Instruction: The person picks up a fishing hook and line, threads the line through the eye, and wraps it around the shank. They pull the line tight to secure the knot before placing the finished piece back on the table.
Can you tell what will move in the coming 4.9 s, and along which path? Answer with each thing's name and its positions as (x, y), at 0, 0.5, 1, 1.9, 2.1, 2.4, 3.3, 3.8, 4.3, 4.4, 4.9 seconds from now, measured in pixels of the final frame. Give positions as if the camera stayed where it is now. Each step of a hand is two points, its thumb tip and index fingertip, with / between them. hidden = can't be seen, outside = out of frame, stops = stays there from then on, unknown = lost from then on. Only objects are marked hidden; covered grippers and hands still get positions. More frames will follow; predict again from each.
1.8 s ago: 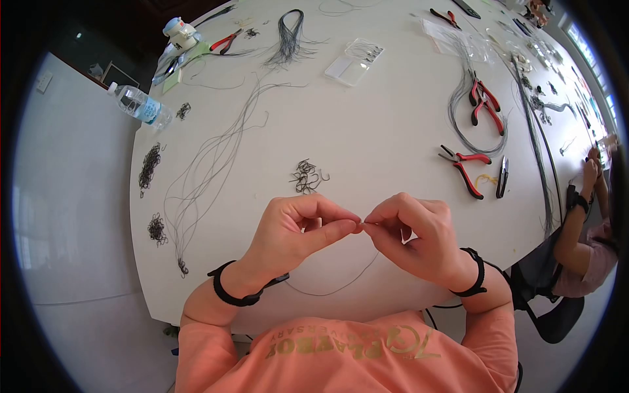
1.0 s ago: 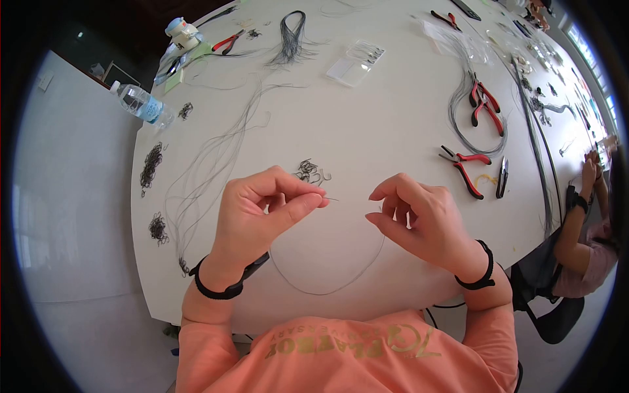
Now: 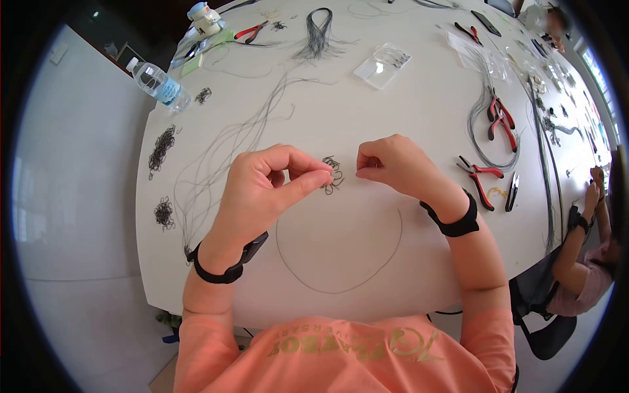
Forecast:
small dark fishing hook: (357, 174) (342, 172) (340, 168) (348, 171) (350, 173) (346, 174) (347, 173) (352, 171) (347, 174) stops
left hand: (318, 176)/(317, 176) (322, 165)/(330, 162) (319, 165)/(336, 169) (325, 174)/(334, 166) (329, 176)/(337, 168) (331, 169)/(344, 162) (334, 178)/(339, 171) (322, 164)/(341, 172) (332, 177)/(340, 173) stops
right hand: (365, 172)/(368, 170) (358, 178)/(353, 172) (360, 168)/(352, 164) (369, 177)/(374, 173) (368, 178)/(370, 175) (364, 178)/(372, 179) (364, 178)/(371, 175) (366, 178)/(374, 174) stops

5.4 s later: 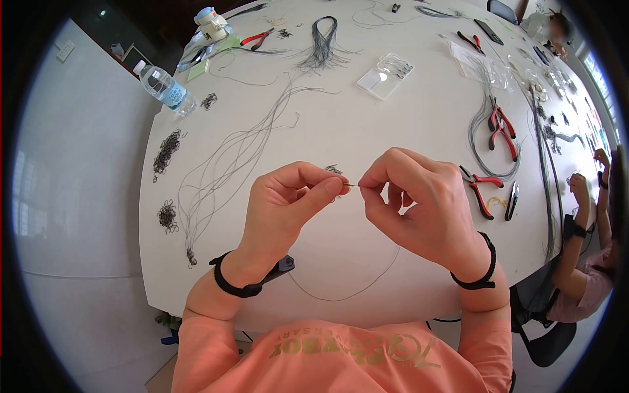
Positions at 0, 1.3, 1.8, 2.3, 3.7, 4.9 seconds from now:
thin gray fishing line: (318, 299) (318, 298) (319, 299) (319, 300) (323, 304) (340, 258)
small dark fishing hook: (351, 185) (351, 186) (351, 186) (346, 187) (342, 183) (368, 213)
left hand: (334, 188)/(338, 181) (336, 185)/(339, 184) (335, 186)/(339, 183) (336, 182)/(347, 183) (334, 182)/(332, 181) (355, 214)/(356, 212)
right hand: (372, 191)/(382, 189) (369, 190)/(380, 192) (366, 191)/(375, 189) (374, 192)/(374, 194) (405, 207)/(416, 200) (396, 203)/(402, 195)

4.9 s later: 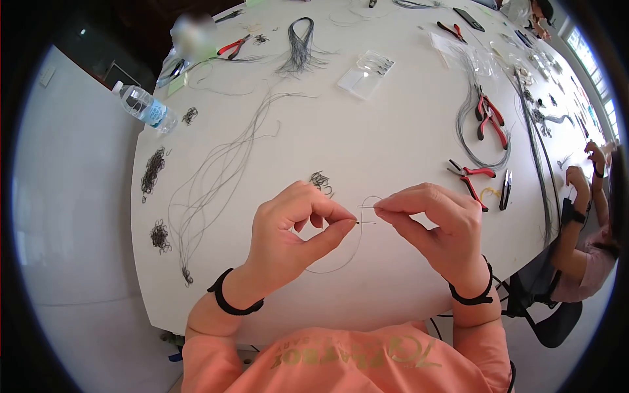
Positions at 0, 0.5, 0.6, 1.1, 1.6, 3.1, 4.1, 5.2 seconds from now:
thin gray fishing line: (331, 271) (339, 271) (339, 272) (342, 279) (338, 286) (335, 284) (331, 285) (341, 292)
small dark fishing hook: (357, 222) (362, 230) (363, 231) (366, 234) (361, 234) (361, 233) (354, 225) (350, 215)
left hand: (343, 223)/(343, 223) (352, 231)/(353, 226) (353, 234)/(355, 227) (354, 236)/(356, 232) (352, 236)/(347, 235) (350, 236)/(353, 232) (345, 228)/(340, 227) (338, 217)/(337, 221)
right hand: (385, 210)/(390, 201) (378, 230)/(387, 223) (377, 233)/(385, 225) (380, 237)/(386, 230) (369, 240)/(378, 231) (378, 243)/(375, 231) (383, 219)/(385, 214) (358, 239)/(362, 239)

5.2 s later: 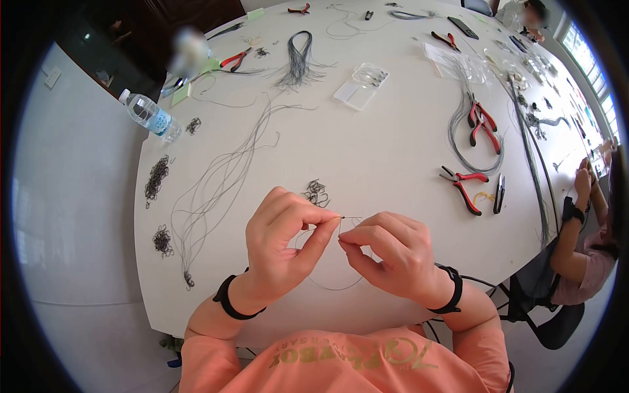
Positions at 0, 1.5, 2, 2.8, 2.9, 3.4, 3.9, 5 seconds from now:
thin gray fishing line: (334, 290) (343, 287) (342, 289) (343, 279) (344, 278) (350, 280) (349, 287) (351, 271)
small dark fishing hook: (342, 217) (346, 226) (347, 228) (352, 225) (354, 225) (357, 234) stops
left hand: (331, 219)/(330, 222) (335, 228)/(332, 231) (340, 228)/(334, 231) (338, 223)/(341, 223) (342, 224)/(345, 224) (345, 238)/(349, 235) (343, 233)/(344, 230) (340, 230)/(344, 229)
right hand: (350, 240)/(354, 239) (362, 228)/(364, 226) (355, 233)/(357, 231) (366, 231)/(359, 224) (369, 226)/(362, 220) (367, 218)/(369, 215) (356, 227)/(359, 226) (372, 226)/(369, 222)

